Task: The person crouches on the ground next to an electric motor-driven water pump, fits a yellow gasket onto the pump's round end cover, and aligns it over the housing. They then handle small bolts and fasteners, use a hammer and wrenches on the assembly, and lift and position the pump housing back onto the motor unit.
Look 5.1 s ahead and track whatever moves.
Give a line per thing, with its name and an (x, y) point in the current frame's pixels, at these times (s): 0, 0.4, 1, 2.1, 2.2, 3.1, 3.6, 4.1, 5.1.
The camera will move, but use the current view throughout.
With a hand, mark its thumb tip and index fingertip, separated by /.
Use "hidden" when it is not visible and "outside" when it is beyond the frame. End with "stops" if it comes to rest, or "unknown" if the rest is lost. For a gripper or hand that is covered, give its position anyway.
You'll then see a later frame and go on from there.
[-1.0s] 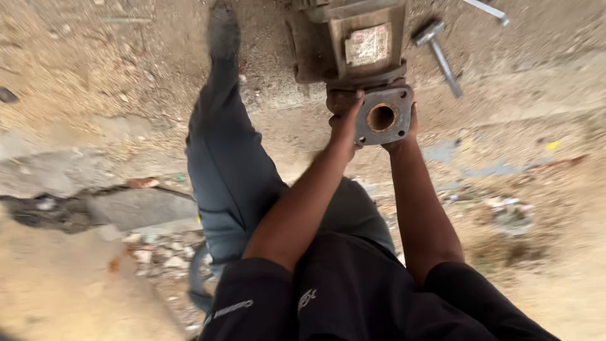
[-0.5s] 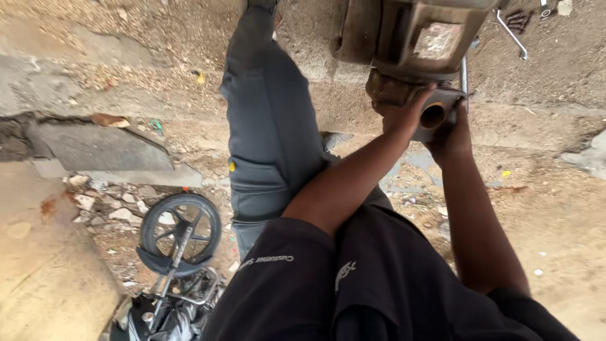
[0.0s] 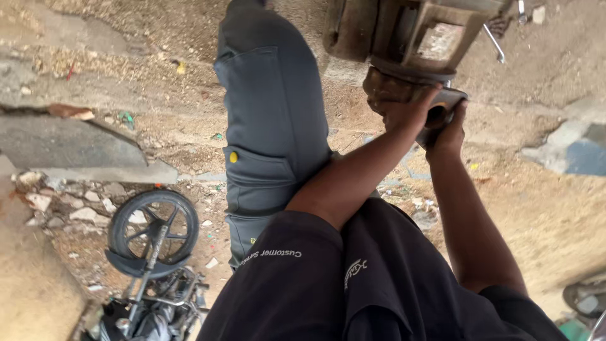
rusty pump housing with square flange: (415, 100) (407, 107) (408, 113) (408, 107) (408, 113) (434, 109) (425, 111) (416, 116) (395, 104)
left hand: (442, 81)/(374, 95) (368, 74)/(375, 102) (366, 72)/(404, 74) (373, 69)/(408, 71) (370, 69)/(406, 74) (351, 82)/(384, 94) (366, 79)/(398, 59) (374, 67)/(402, 54) (379, 115)/(370, 96)
right hand: (470, 102)/(444, 99) (459, 109)/(440, 107) (457, 118)/(440, 115) (454, 116)/(441, 115) (454, 121)/(440, 119) (504, 111)/(482, 112) (490, 129)/(472, 125) (474, 133)/(458, 131) (416, 118)/(403, 120)

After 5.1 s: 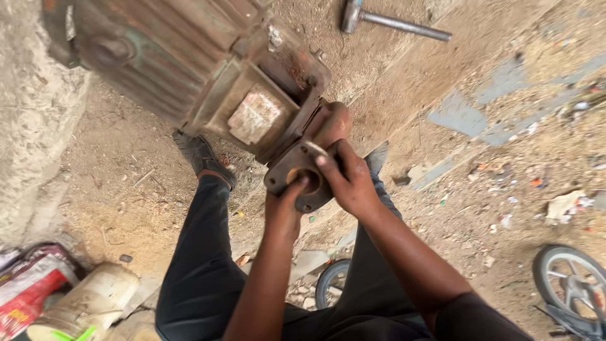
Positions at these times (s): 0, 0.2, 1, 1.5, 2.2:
rusty pump housing with square flange: (311, 156) (309, 163) (304, 185) (314, 190) (303, 183)
left hand: (306, 180)/(297, 162) (294, 199)/(283, 181) (263, 132)/(261, 109) (248, 122)/(246, 111) (254, 131)/(248, 98)
right hand: (327, 158)/(332, 160) (370, 144)/(352, 138) (335, 163)/(312, 144) (336, 172)/(308, 156) (337, 167)/(307, 150)

